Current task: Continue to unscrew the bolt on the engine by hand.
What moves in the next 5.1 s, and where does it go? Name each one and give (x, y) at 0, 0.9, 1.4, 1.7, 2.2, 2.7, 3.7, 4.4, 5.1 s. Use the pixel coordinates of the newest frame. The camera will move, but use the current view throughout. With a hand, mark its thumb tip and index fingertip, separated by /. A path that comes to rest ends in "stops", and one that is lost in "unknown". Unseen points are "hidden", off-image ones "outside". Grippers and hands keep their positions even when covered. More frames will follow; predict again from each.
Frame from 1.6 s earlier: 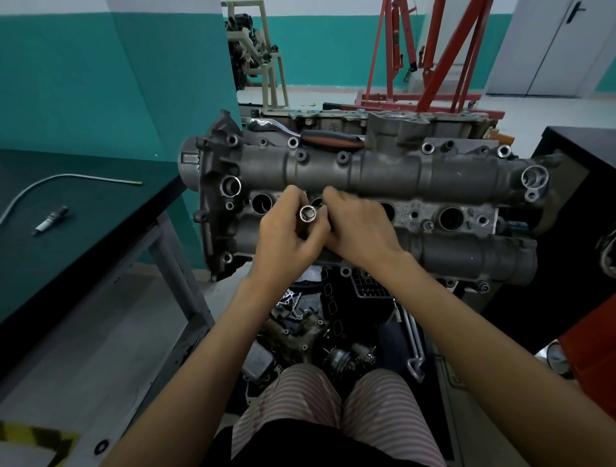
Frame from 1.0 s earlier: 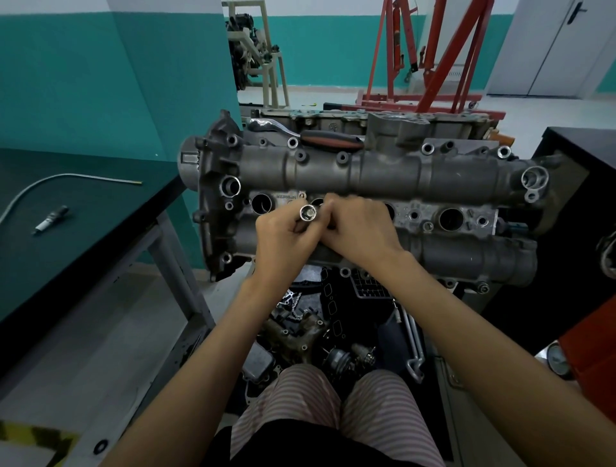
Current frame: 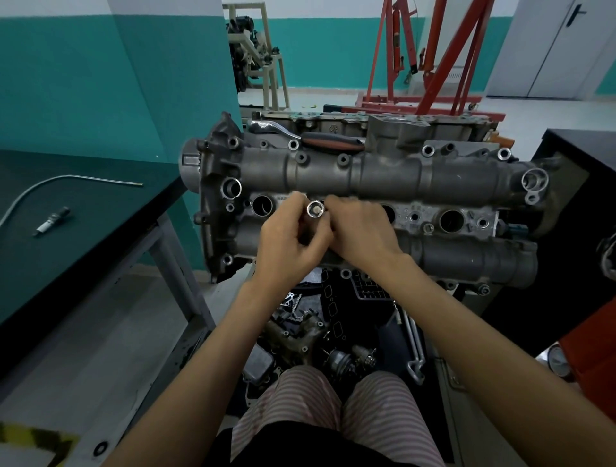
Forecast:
left hand: (323, 211)/(308, 224) (323, 210)/(306, 219) (317, 204)/(299, 229) (323, 211)/(306, 220) (319, 207)/(303, 224) (321, 203)/(299, 233) (329, 209)/(305, 228) stops
right hand: (316, 215)/(326, 209) (313, 216)/(329, 208) (310, 217)/(329, 206) (314, 214)/(327, 204) (309, 219)/(327, 206) (305, 222)/(327, 211) (316, 217)/(326, 211) stops

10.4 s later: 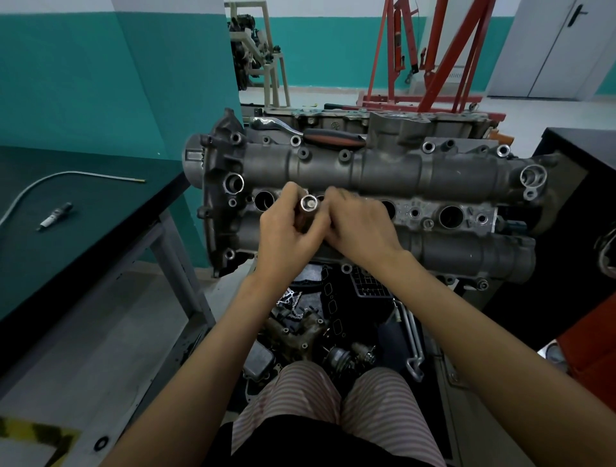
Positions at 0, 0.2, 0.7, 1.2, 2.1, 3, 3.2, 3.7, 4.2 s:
left hand: (324, 202)/(304, 218) (324, 199)/(301, 224) (329, 202)/(303, 222) (328, 204)/(306, 212) (318, 205)/(306, 220) (319, 203)/(299, 229) (328, 207)/(303, 232) (321, 205)/(303, 227) (321, 201)/(304, 221)

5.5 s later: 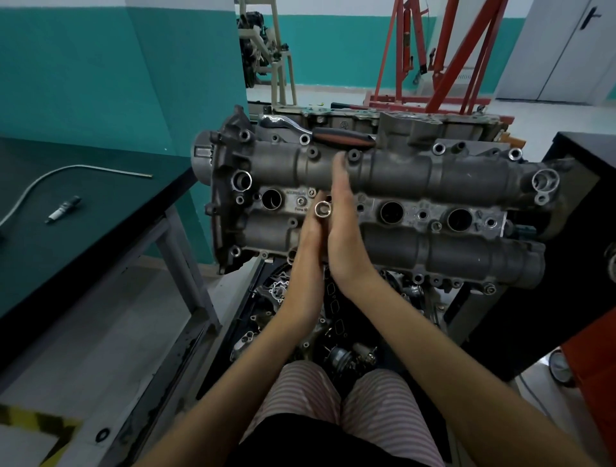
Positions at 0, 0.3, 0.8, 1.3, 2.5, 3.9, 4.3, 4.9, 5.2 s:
left hand: (317, 217)/(331, 199) (319, 177)/(337, 160) (310, 185)/(330, 161) (321, 183)/(338, 163) (290, 192)/(298, 163) (292, 175)/(301, 145) (296, 188)/(299, 158) (326, 187)/(342, 166) (304, 186)/(309, 162)
right hand: (334, 177)/(334, 154) (318, 235)/(327, 198) (327, 227)/(334, 186) (323, 228)/(333, 190) (340, 209)/(336, 179) (322, 220)/(311, 204) (326, 210)/(312, 193) (359, 201)/(347, 186) (330, 201)/(311, 191)

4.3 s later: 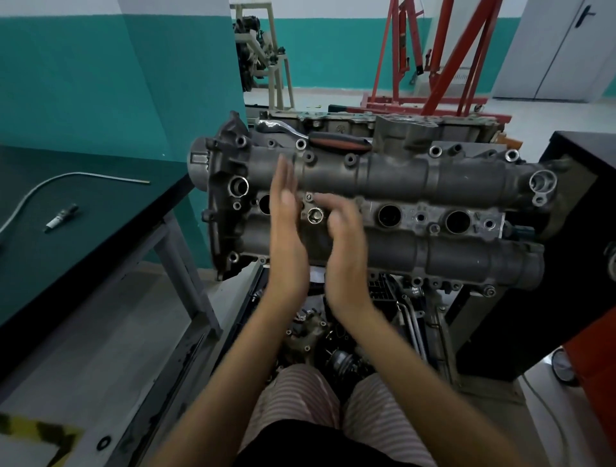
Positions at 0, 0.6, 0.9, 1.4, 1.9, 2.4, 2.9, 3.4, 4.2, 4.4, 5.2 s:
left hand: (292, 193)/(295, 163) (323, 192)/(339, 170) (300, 191)/(305, 167) (285, 190)/(293, 161) (311, 191)/(310, 158) (338, 204)/(307, 210) (333, 201)/(308, 225) (330, 202)/(306, 228) (332, 203)/(310, 227) (325, 207)/(311, 221) (330, 208)/(312, 220)
right hand: (323, 215)/(308, 197) (356, 206)/(344, 190) (326, 206)/(308, 196) (317, 221)/(303, 190) (331, 224)/(329, 194) (320, 209)/(330, 213) (320, 212)/(332, 213) (319, 218)/(329, 220) (319, 217)/(329, 217) (318, 215)/(333, 205) (320, 213)/(333, 204)

